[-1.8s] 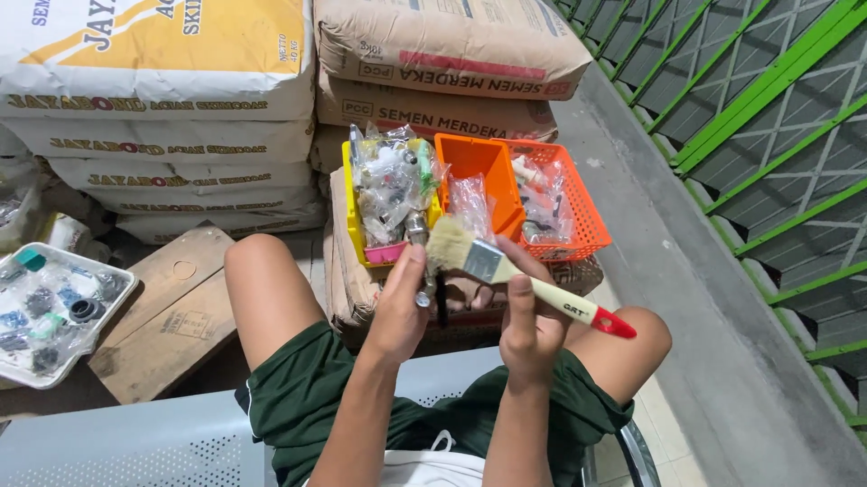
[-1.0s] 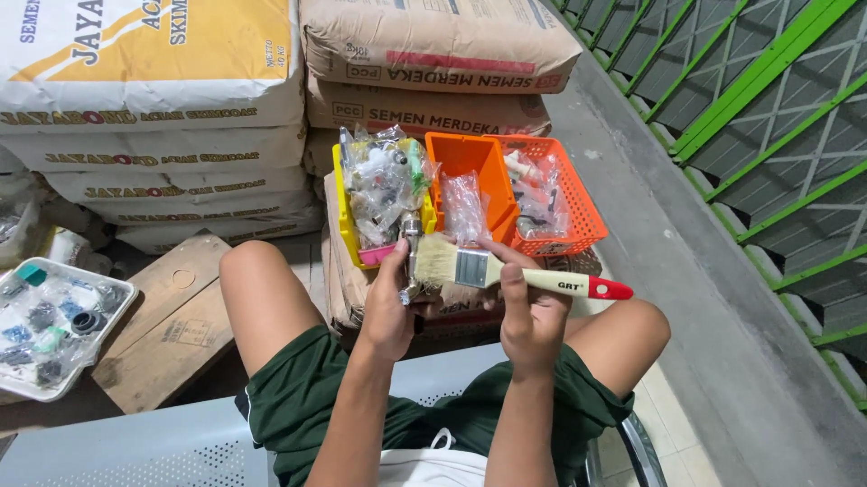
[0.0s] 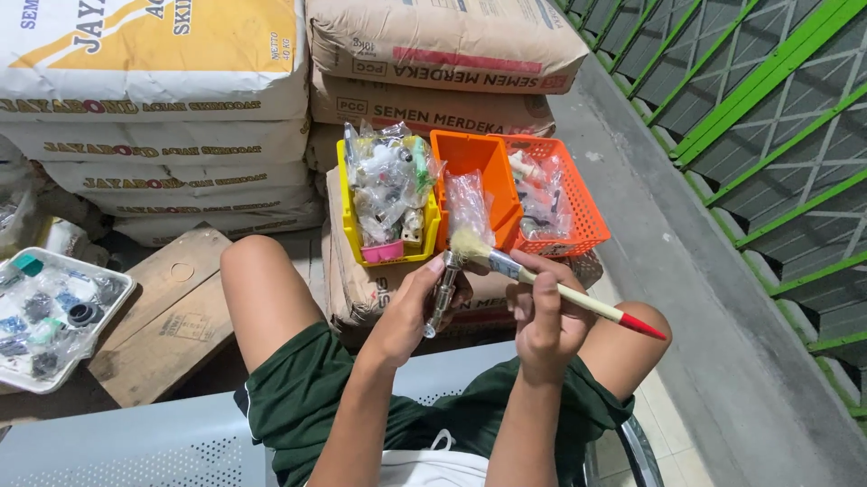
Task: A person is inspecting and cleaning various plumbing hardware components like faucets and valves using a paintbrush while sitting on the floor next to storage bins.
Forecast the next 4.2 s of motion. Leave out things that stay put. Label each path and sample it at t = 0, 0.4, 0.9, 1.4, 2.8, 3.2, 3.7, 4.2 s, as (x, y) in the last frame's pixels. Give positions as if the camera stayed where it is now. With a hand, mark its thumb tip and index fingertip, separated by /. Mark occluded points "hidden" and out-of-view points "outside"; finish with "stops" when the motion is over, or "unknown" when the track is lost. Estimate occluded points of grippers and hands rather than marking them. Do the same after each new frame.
paintbrush with red-tipped handle: (531, 277) (542, 291) (524, 280) (519, 274) (521, 274) (521, 277) (508, 282) (510, 256)
metal faucet with black lever: (443, 291) (433, 282) (409, 254) (397, 238) (419, 272) (424, 281) (427, 266) (433, 254)
left hand: (437, 259)/(463, 279) (420, 239)/(469, 266) (397, 244)/(421, 239) (408, 235)/(413, 222) (407, 247)/(432, 273) (415, 253)/(437, 285) (411, 257)/(441, 248) (420, 246)/(434, 232)
right hand: (547, 273)/(519, 251) (572, 280)/(529, 272) (535, 269)/(501, 254) (527, 268)/(503, 245) (536, 272)/(511, 245) (543, 278)/(508, 252) (542, 280)/(494, 267) (525, 263)/(514, 219)

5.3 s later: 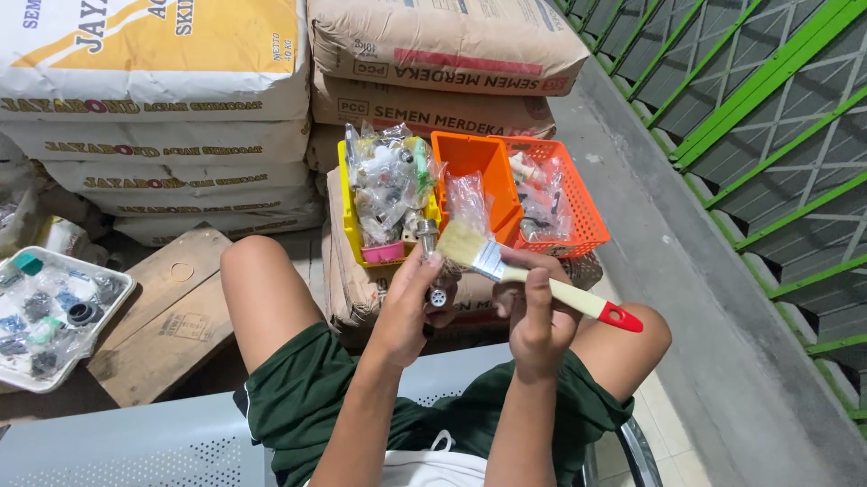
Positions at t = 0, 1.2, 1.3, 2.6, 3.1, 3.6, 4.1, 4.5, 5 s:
paintbrush with red-tipped handle: (520, 273) (510, 289) (505, 294) (541, 282) (547, 192) (491, 135) (498, 132) stops
metal faucet with black lever: (432, 264) (418, 263) (415, 260) (433, 259) (393, 243) (412, 233) (409, 231) (416, 137) (456, 161)
clear plastic bag: (466, 200) (466, 200) (466, 200) (466, 200) (466, 200) (466, 200) (458, 189) (486, 174) (473, 202)
left hand: (436, 254)/(451, 235) (406, 237)/(443, 263) (409, 240)/(443, 264) (414, 244)/(441, 239) (378, 237)/(395, 236) (402, 237)/(417, 229) (407, 247)/(408, 233) (404, 138)/(426, 155) (453, 169)/(454, 164)
right hand: (543, 267)/(504, 253) (540, 275)/(492, 269) (538, 278)/(489, 278) (545, 267)/(511, 242) (525, 214)/(525, 212) (468, 209)/(474, 179) (469, 192)/(471, 189) (489, 172)/(496, 170) (449, 204)/(460, 190)

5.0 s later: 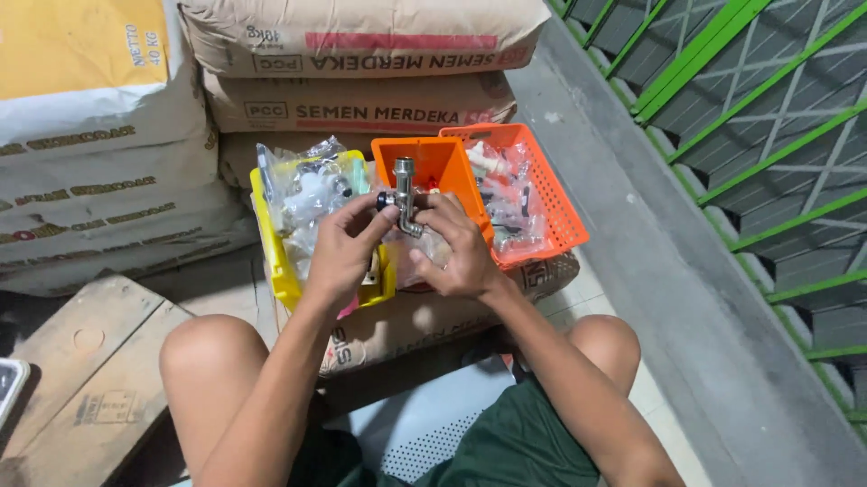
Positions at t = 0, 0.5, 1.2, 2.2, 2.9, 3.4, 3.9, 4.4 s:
metal faucet with black lever: (404, 198) (422, 192) (442, 204) (487, 213) (454, 207) (440, 210) (429, 220) (446, 234)
clear plastic bag: (431, 243) (418, 248) (418, 248) (403, 208) (394, 200) (405, 205) (408, 218) (443, 222)
left hand: (401, 211)/(402, 201) (367, 218)/(378, 188) (411, 256)/(413, 268) (389, 214)/(377, 215) (418, 228)/(404, 221) (427, 230)/(421, 228) (424, 226)/(421, 224) (430, 211)/(430, 208)
right hand: (402, 253)/(413, 229) (422, 215)/(422, 236) (444, 226)/(439, 232) (489, 213)/(457, 186) (451, 212)/(456, 184) (435, 218)/(449, 206) (432, 231)/(429, 208) (464, 223)/(468, 193)

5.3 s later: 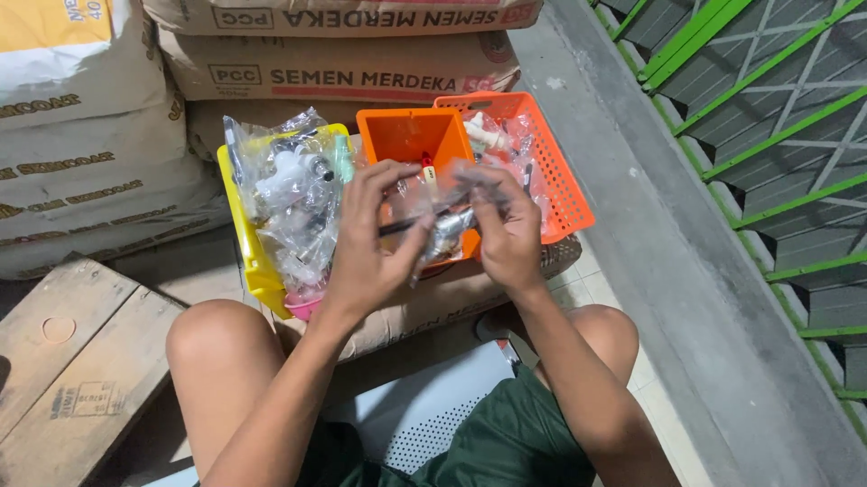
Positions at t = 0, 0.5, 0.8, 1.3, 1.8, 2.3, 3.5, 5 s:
metal faucet with black lever: (444, 221) (436, 202) (439, 207) (444, 218) (439, 195) (453, 207) (447, 221) (543, 161)
clear plastic bag: (433, 219) (429, 209) (431, 215) (435, 226) (431, 205) (446, 213) (440, 231) (531, 173)
left hand: (433, 217)/(417, 167) (412, 224)/(410, 196) (409, 225)/(407, 201) (410, 232)/(414, 211) (412, 213)/(409, 195) (422, 230)/(415, 209) (424, 233)/(420, 225) (427, 208)/(395, 148)
right hand: (477, 194)/(457, 173) (473, 193)/(471, 183) (486, 181)/(481, 171) (490, 199)/(472, 202) (454, 232)/(463, 186) (495, 182)/(495, 174) (496, 215)/(490, 208) (577, 158)/(582, 141)

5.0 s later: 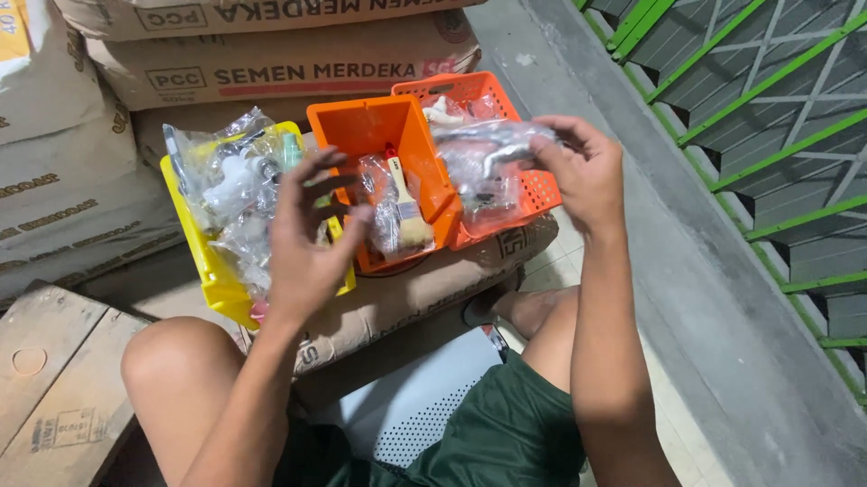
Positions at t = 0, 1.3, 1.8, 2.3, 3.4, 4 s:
paintbrush with red-tipped handle: (405, 198) (405, 198) (405, 198) (380, 192) (367, 196) (356, 188)
metal faucet with black lever: (499, 146) (463, 179) stops
clear plastic bag: (488, 160) (464, 187) stops
left hand: (377, 209)/(335, 149) (249, 186)/(236, 158) (249, 185)/(240, 160) (206, 195)/(191, 165) (140, 248)/(118, 220) (211, 225)/(195, 196)
right hand: (534, 140)/(538, 122) (377, 252)/(366, 205) (372, 234)/(373, 205) (396, 244)/(399, 235) (396, 264)/(384, 192) (393, 260)/(394, 199)

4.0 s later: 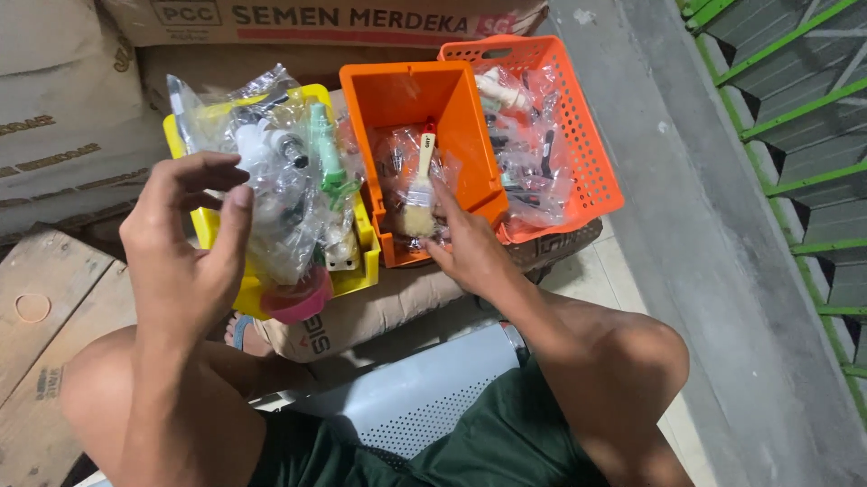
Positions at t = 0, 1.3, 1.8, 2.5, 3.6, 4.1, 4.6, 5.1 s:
white faucet with chrome handle: (263, 149) (282, 161) (326, 157) (386, 164) (324, 176) (257, 149) (269, 151) (290, 159)
clear plastic wrapper bag: (274, 157) (291, 159) (332, 148) (388, 146) (413, 113) (437, 126) (410, 151) (410, 151)
left hand: (244, 196)/(228, 160) (286, 206)/(236, 130) (285, 195)/(251, 135) (343, 204)/(363, 181) (322, 197)/(333, 180) (252, 173)/(271, 163) (260, 174)/(279, 159) (270, 178)/(287, 160)
right hand: (428, 244)/(438, 177) (338, 208)/(347, 156) (390, 180)/(389, 144) (456, 162)/(439, 139) (476, 137)/(472, 141) (494, 142)/(495, 128) (447, 234)/(438, 230) (406, 235)/(400, 191)

